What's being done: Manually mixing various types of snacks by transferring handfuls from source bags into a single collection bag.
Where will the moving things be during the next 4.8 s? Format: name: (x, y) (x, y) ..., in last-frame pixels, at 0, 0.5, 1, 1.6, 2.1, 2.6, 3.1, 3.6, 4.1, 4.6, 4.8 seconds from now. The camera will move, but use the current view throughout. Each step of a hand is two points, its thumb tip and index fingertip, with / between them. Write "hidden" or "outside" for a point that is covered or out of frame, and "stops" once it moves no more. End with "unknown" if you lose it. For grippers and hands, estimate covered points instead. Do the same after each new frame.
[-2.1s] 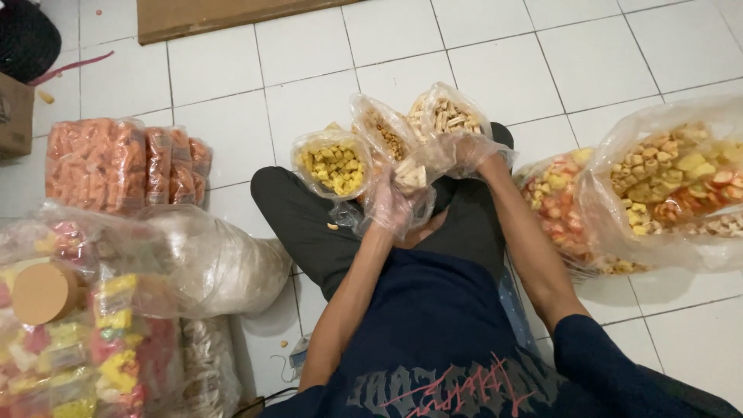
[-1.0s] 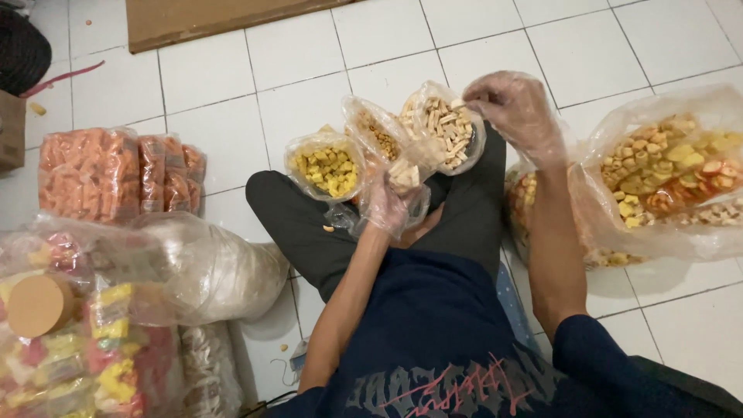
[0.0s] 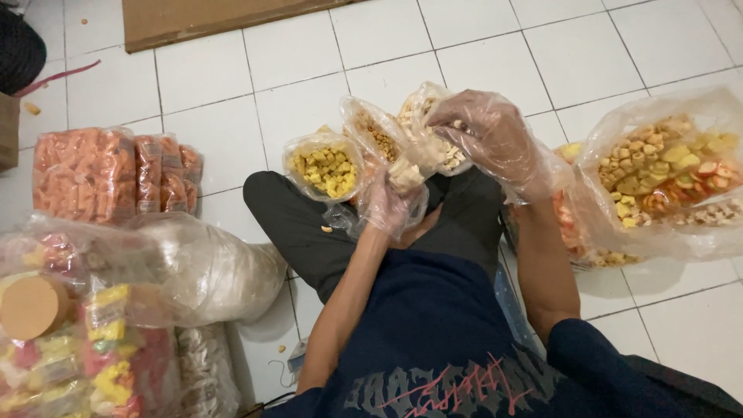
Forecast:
left hand: (385, 165)/(400, 164) (402, 167)/(412, 167) (400, 159)/(415, 162) (389, 160)/(401, 160) stops
right hand: (431, 133)/(428, 124) (427, 172)/(431, 163) (441, 168)/(442, 150) (423, 170)/(427, 161) (444, 147)/(438, 142) (452, 134)/(449, 130) (423, 145)/(423, 133) (457, 119)/(452, 112) (435, 175)/(449, 165) (438, 157)/(450, 158) (450, 141)/(449, 133)

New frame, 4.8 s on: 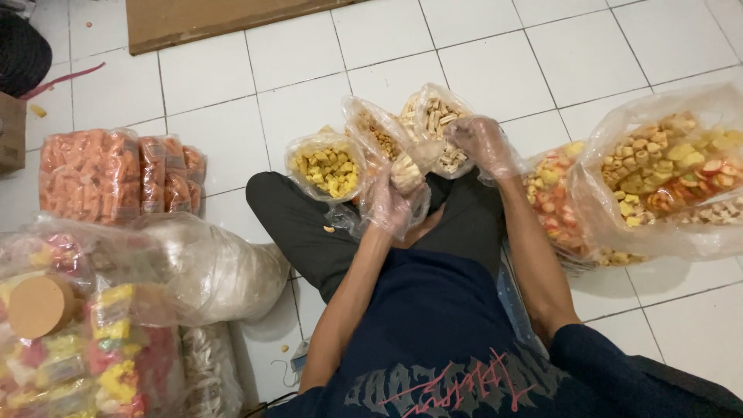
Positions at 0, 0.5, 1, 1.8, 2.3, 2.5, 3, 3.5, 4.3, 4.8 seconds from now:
pinch of cream snack sticks: hidden hidden hidden hidden hidden hidden hidden (479, 88) (456, 128) hidden
right hand: (451, 142)/(450, 134) (429, 142)/(423, 135) (427, 147)/(427, 124) (433, 161)/(441, 146) (444, 161)/(447, 160) (441, 155)/(442, 148) (465, 135)/(442, 127) (474, 97)/(476, 82) (453, 129)/(457, 122) (440, 114)/(439, 112)

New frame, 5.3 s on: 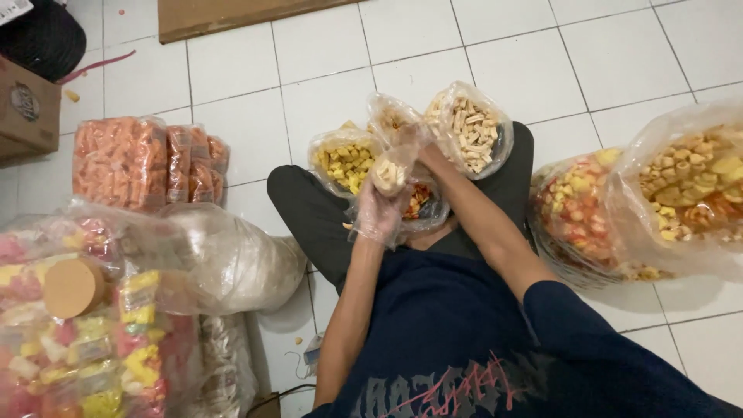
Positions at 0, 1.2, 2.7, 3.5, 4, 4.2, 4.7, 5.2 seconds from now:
small clear plastic pouch of cream snack sticks: (389, 174) (409, 169) (434, 176) (435, 178) stops
left hand: (371, 167)/(385, 168) (390, 160)/(405, 160) (420, 168)/(431, 170) (423, 167)/(430, 168) (428, 164)/(435, 167) stops
right hand: (404, 125)/(408, 129) (436, 154)/(438, 145) (480, 149)/(467, 140) (453, 177)/(445, 172) (454, 171)/(454, 162) (461, 166)/(454, 165) (469, 198)/(461, 177) (467, 188)/(463, 175)

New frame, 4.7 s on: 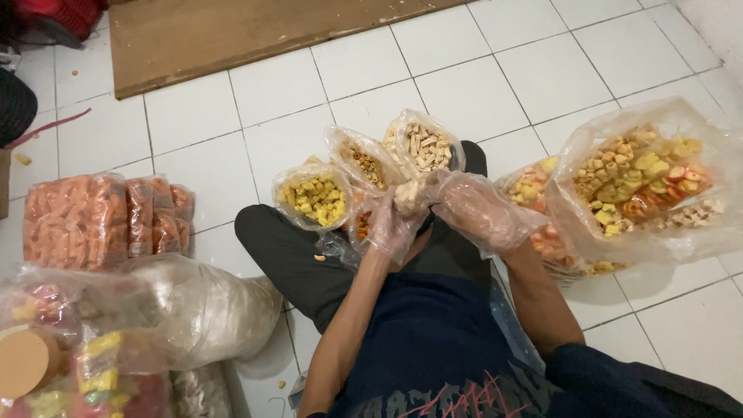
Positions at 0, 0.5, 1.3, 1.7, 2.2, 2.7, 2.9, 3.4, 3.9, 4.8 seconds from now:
pinch of cream snack sticks: hidden hidden hidden hidden hidden hidden hidden (454, 133) (416, 179) hidden
right hand: (436, 209)/(426, 189) (433, 200)/(427, 188) (438, 154)/(430, 145) (416, 155)/(412, 149) (433, 158)/(432, 152) (436, 163)/(432, 155) (433, 162)/(429, 157) (458, 137)/(459, 129) (427, 187)/(418, 178) (420, 193)/(431, 191)

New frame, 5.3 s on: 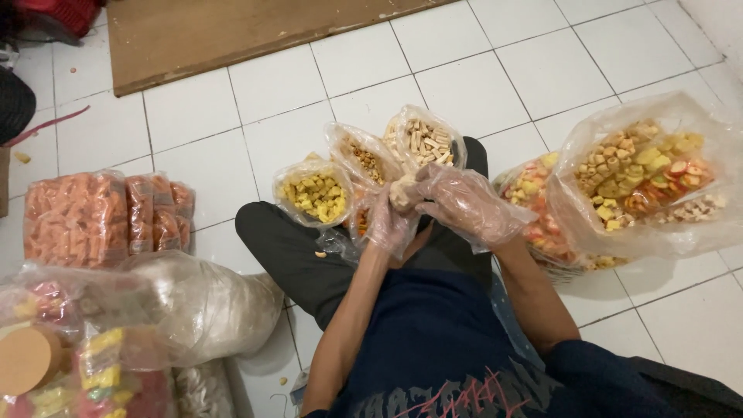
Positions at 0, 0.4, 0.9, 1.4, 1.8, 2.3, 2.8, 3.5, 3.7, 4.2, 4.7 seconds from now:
pinch of cream snack sticks: hidden hidden hidden hidden hidden (454, 136) (413, 179) hidden hidden hidden hidden
right hand: (421, 212)/(425, 201) (413, 202)/(424, 185) (444, 148)/(441, 145) (435, 180)/(439, 171) (443, 177)/(446, 169) (456, 139)/(455, 126) (425, 189)/(425, 178) (419, 195)/(418, 183) (417, 193)/(416, 182) (418, 205)/(426, 189) (428, 198)/(422, 189)

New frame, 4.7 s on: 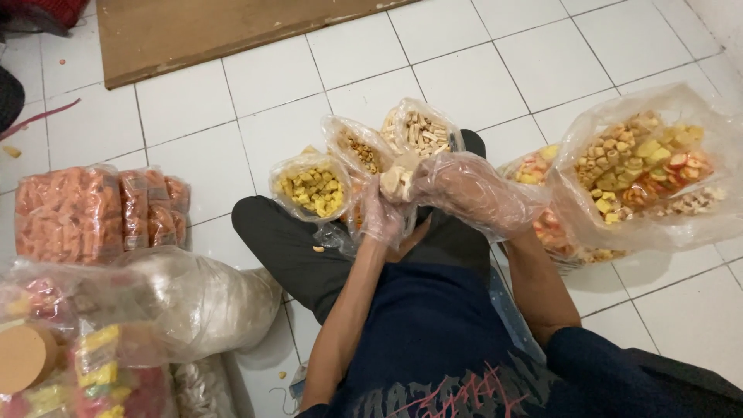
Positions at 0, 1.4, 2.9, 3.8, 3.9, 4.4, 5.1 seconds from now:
right hand: (427, 194)/(421, 185) (433, 149)/(439, 151) (417, 176)/(419, 174) (413, 173)/(421, 173) (413, 178)/(420, 176) (425, 150)/(422, 147) (422, 168)/(422, 153)

